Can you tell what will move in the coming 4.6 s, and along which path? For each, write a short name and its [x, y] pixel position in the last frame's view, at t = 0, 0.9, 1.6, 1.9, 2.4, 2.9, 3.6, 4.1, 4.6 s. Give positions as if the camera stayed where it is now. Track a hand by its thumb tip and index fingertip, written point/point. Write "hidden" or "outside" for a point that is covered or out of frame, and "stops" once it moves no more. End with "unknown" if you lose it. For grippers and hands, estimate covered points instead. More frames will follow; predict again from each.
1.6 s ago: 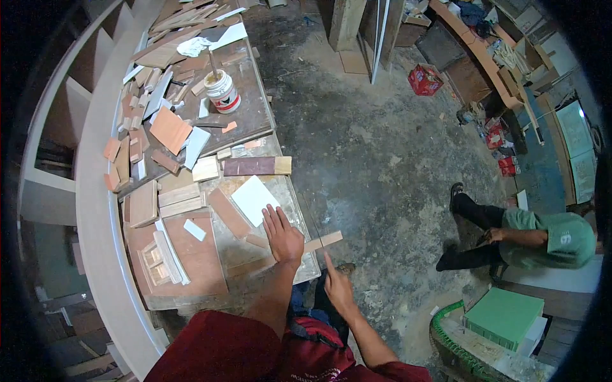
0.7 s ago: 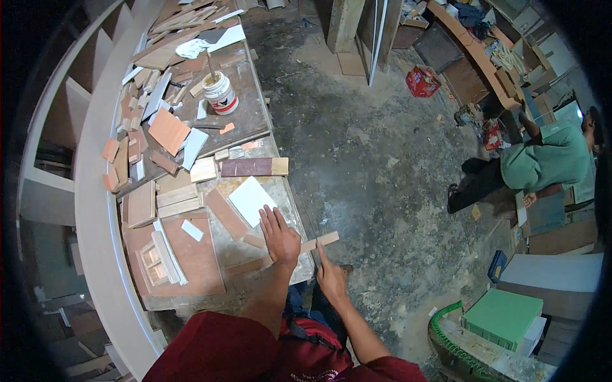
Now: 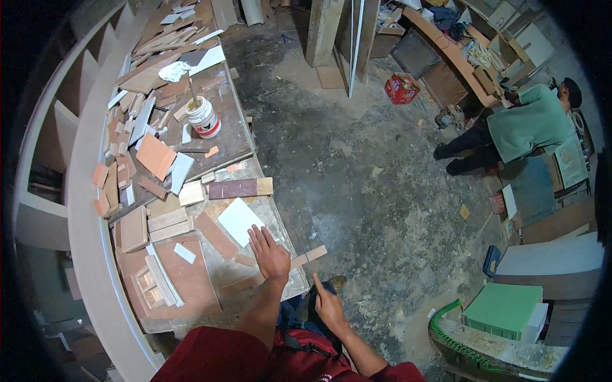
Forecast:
thin-bladed hand saw: [310, 265] [311, 265] [307, 248] [304, 244] [306, 245] [308, 256] [306, 246] stops
left hand: [276, 246]/[262, 228] [278, 246]/[262, 227] [280, 247]/[267, 227] [279, 244]/[273, 235] stops
right hand: [317, 296]/[317, 273] [318, 294]/[317, 271] [312, 280]/[312, 257] [312, 275]/[311, 252] [311, 276]/[311, 252] [315, 287]/[315, 263] [314, 276]/[314, 252] stops

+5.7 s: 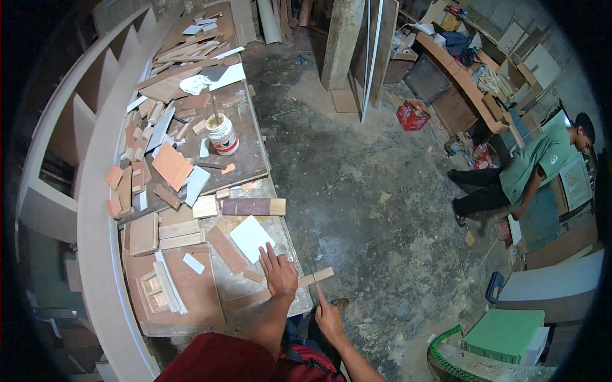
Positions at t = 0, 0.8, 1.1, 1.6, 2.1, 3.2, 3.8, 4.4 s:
thin-bladed hand saw: [316, 281] [314, 275] [313, 281] [312, 283] [313, 282] [310, 264] [313, 282] [308, 264]
right hand: [319, 307]/[321, 285] [319, 304]/[319, 282] [318, 311]/[319, 289] [317, 309]/[318, 286] [317, 313]/[319, 291] [314, 291]/[316, 269] [316, 309]/[317, 287] [311, 292]/[314, 270]

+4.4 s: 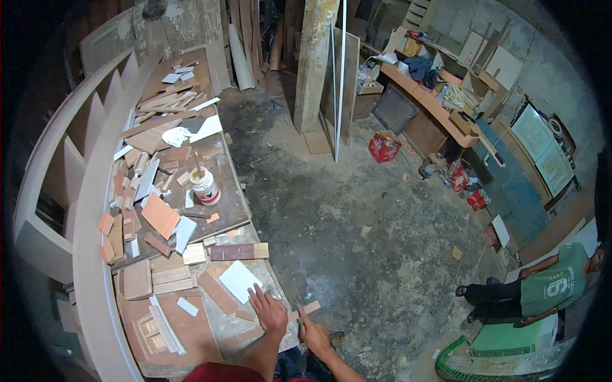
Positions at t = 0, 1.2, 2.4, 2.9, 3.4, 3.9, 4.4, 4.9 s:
thin-bladed hand saw: [296, 301] [301, 301] [301, 307] [299, 304] [300, 312] [302, 315] [296, 300] [299, 304]
right hand: [303, 326]/[303, 305] [308, 328]/[307, 307] [305, 330]/[305, 309] [304, 330]/[304, 309] [307, 336]/[306, 316] [307, 339]/[307, 319] [304, 328]/[303, 308] [305, 330]/[305, 310]

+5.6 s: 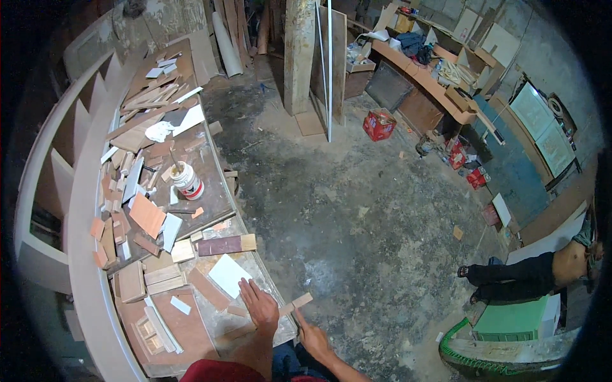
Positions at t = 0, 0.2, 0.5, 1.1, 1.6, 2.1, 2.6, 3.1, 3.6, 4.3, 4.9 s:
thin-bladed hand saw: [293, 305] [293, 305] [291, 296] [298, 312] [298, 310] [291, 303] [291, 293] [290, 293] [292, 303] [292, 299] [298, 317]
left hand: [263, 294]/[249, 280] [264, 295]/[251, 282] [266, 295]/[255, 281] [265, 294]/[261, 292] [263, 293]/[260, 291] stops
right hand: [302, 331]/[299, 310] [302, 330]/[299, 310] [300, 327]/[297, 306] [305, 335]/[302, 315] [302, 333]/[302, 317] [300, 326]/[296, 306] [301, 322]/[298, 301] [299, 322]/[297, 300] [301, 328]/[299, 307] [300, 324]/[298, 305] [309, 328]/[306, 339]

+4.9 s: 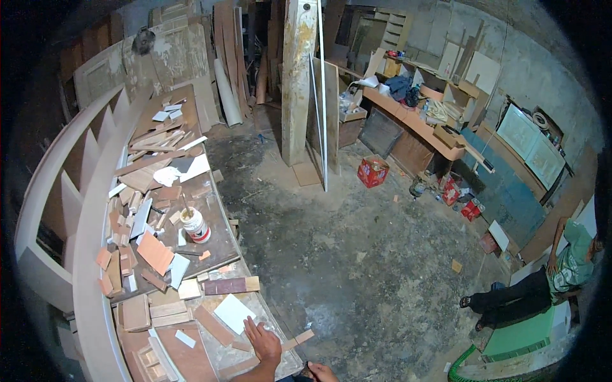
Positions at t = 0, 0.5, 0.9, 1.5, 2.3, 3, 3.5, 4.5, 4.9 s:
thin-bladed hand saw: [300, 351] [301, 353] [304, 358] [306, 358] [312, 366] [311, 368] [303, 357] [297, 344] [299, 347]

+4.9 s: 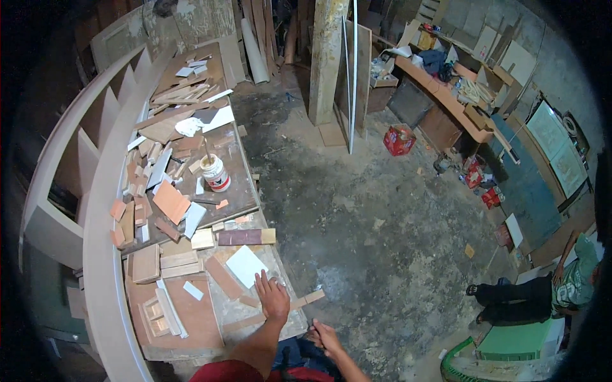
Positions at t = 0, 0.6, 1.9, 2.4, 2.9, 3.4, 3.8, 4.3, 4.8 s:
right hand: [316, 318]/[310, 329] [304, 314]/[325, 305] [314, 318]/[317, 312] [317, 332]/[320, 329] [318, 331]/[320, 329] [315, 321]/[316, 320] [313, 319]/[315, 319] [316, 328]/[318, 329] [313, 322]/[316, 323]

